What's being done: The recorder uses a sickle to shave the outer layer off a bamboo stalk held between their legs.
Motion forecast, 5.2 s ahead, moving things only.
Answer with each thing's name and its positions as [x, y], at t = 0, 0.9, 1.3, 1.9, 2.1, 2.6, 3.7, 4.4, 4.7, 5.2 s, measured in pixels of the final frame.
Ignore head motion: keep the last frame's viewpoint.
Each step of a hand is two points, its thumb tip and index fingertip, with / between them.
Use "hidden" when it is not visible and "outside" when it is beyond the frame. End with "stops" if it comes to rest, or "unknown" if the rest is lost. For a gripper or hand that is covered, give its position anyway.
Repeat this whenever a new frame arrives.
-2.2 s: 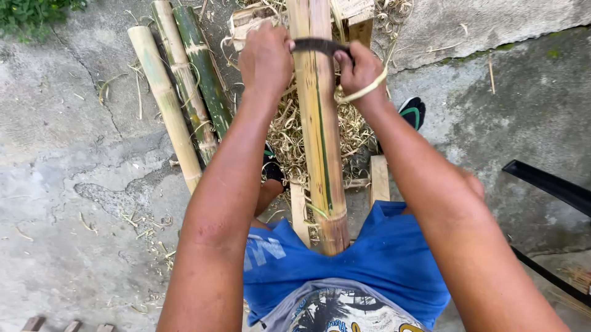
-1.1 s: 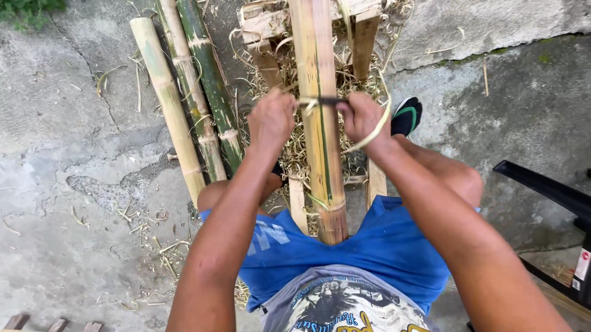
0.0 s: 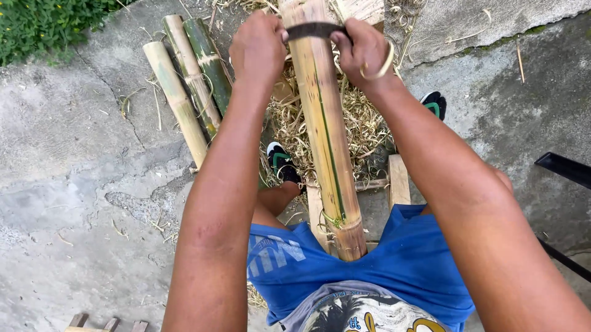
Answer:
curved metal sickle: [321, 30] [342, 206] [332, 95] [327, 42] [331, 76] [343, 181] [333, 119] [339, 149] [326, 65] [341, 148]
left hand: [281, 27]/[278, 34] [308, 209]/[310, 210] [293, 94]/[293, 104] [296, 38]/[289, 42] [298, 73]/[294, 79] [313, 185]/[313, 188] [302, 119]/[300, 126] [306, 155]/[307, 157] [291, 65]/[286, 73] [310, 148]/[308, 151]
right hand: [335, 31]/[349, 44] [356, 205]/[362, 205] [345, 96]/[355, 101] [345, 49]/[354, 58] [348, 79]/[358, 88] [360, 183]/[364, 181] [347, 121]/[358, 123] [354, 149]/[362, 148] [338, 69]/[350, 73] [351, 147]/[365, 152]

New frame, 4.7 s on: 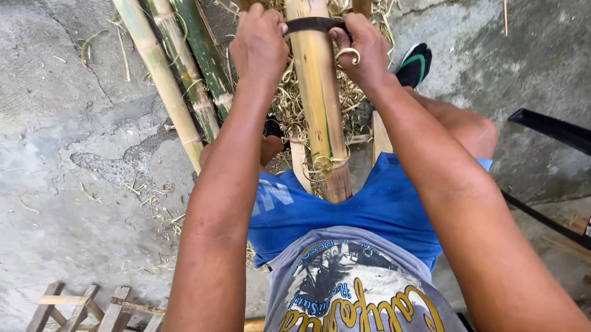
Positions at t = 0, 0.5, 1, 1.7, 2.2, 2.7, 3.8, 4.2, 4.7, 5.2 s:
curved metal sickle: [321, 23] [335, 116] [342, 182] [328, 89] [340, 170] [345, 102] [350, 105] [347, 102] [349, 102] [351, 99]
left hand: [283, 22]/[277, 32] [303, 115]/[300, 118] [305, 191]/[307, 193] [296, 89]/[293, 94] [308, 182]/[307, 183] [318, 169]/[293, 143] [302, 183]/[294, 142] [309, 188]/[306, 190] [312, 169]/[299, 141] [280, 161]/[290, 164]
right hand: [334, 29]/[347, 34] [344, 116]/[358, 121] [350, 180]/[359, 180] [340, 93]/[350, 95] [350, 171]/[359, 170] [360, 122]/[360, 134] [366, 119]/[363, 133] stops

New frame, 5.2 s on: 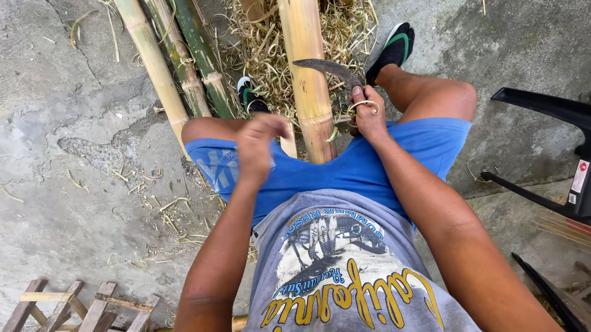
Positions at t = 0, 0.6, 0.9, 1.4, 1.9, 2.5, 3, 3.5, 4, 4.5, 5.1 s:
curved metal sickle: [339, 70] [344, 67] [355, 51] [379, 25] [375, 8] outside outside outside outside [299, 9] outside
thick, partly shaved bamboo stalk: [302, 32] [293, 27] [299, 24] [299, 22] [293, 35] [288, 39] stops
left hand: [269, 122]/[278, 126] [332, 170]/[330, 164] [321, 93]/[293, 71] [303, 7]/[286, 4] [310, 63]/[297, 59] [286, 45]/[256, 21] outside outside outside [262, 22]/[260, 26] [251, 7]/[254, 12]
right hand: [356, 87]/[353, 101] [359, 87]/[353, 100] [369, 79]/[357, 92] [385, 64]/[370, 75] [379, 51]/[365, 63] outside outside outside outside [309, 12]/[328, 19] [311, 0]/[322, 16]

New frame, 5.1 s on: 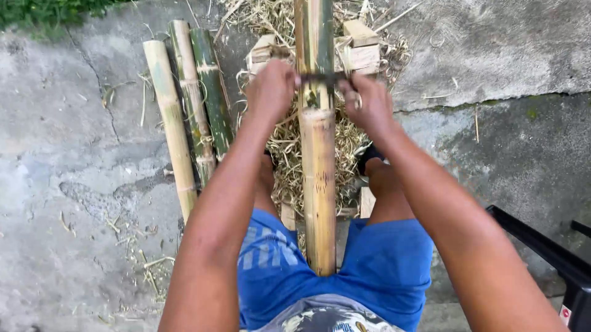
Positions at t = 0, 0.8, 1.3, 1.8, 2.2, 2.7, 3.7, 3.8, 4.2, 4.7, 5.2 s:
curved metal sickle: [328, 78] [331, 78] outside [335, 39] [335, 96] [328, 40] outside [329, 2] [328, 55] outside outside
left hand: [290, 89]/[291, 92] [299, 76]/[294, 79] outside [303, 40]/[299, 45] [302, 94]/[300, 98] [295, 44]/[292, 50] outside [297, 1]/[296, 4] [299, 49]/[295, 57] outside outside
right hand: [343, 93]/[350, 105] [345, 83]/[351, 95] outside/[348, 0] [348, 44]/[359, 58] [347, 99]/[361, 109] [342, 45]/[350, 57] outside/[350, 17] [346, 12]/[350, 32] [340, 68]/[344, 83] outside outside/[337, 17]

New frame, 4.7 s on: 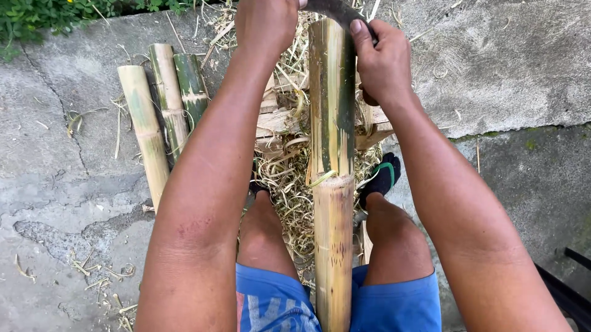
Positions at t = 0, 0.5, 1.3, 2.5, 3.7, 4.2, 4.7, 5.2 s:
curved metal sickle: [339, 10] [340, 35] [346, 21] [355, 37] [348, 20] [349, 49] [345, 148] [346, 148]
left hand: outside/[292, 2] [300, 21]/[296, 27] [316, 8]/[311, 9] [326, 18]/[324, 23] [308, 4]/[301, 12] [310, 38]/[301, 48] [302, 142]/[295, 151] [306, 148]/[302, 154]
right hand: [357, 24]/[357, 51] [356, 50]/[352, 72] [365, 38]/[362, 61] [371, 60]/[363, 82] [366, 33]/[365, 56] [367, 65]/[365, 79] [360, 156]/[371, 164] [365, 160]/[367, 167]

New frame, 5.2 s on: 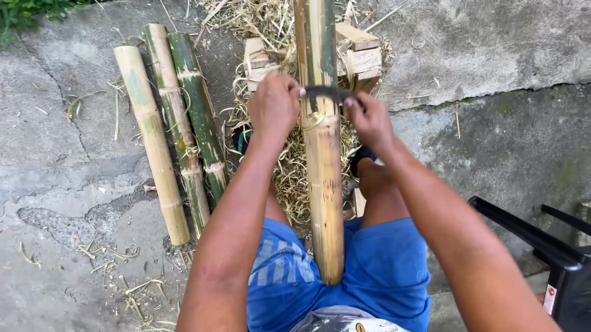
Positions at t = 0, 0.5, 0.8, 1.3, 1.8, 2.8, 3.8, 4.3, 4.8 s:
curved metal sickle: [332, 93] [332, 119] [333, 142] [326, 12] [327, 2] [334, 113] [329, 15] [335, 102] [333, 76]
left hand: [297, 94]/[294, 100] [293, 113]/[293, 121] [295, 141]/[295, 143] [292, 13]/[287, 20] outside/[287, 6] [302, 110]/[299, 112] [293, 11]/[286, 17] [300, 100]/[296, 108] [295, 85]/[295, 92]
right hand: [348, 104]/[352, 113] [348, 125]/[355, 133] [347, 147]/[353, 152] [343, 24]/[345, 41] [344, 14]/[346, 31] [349, 118]/[356, 126] [346, 24]/[348, 41] [350, 108]/[360, 117] [350, 81]/[356, 92]

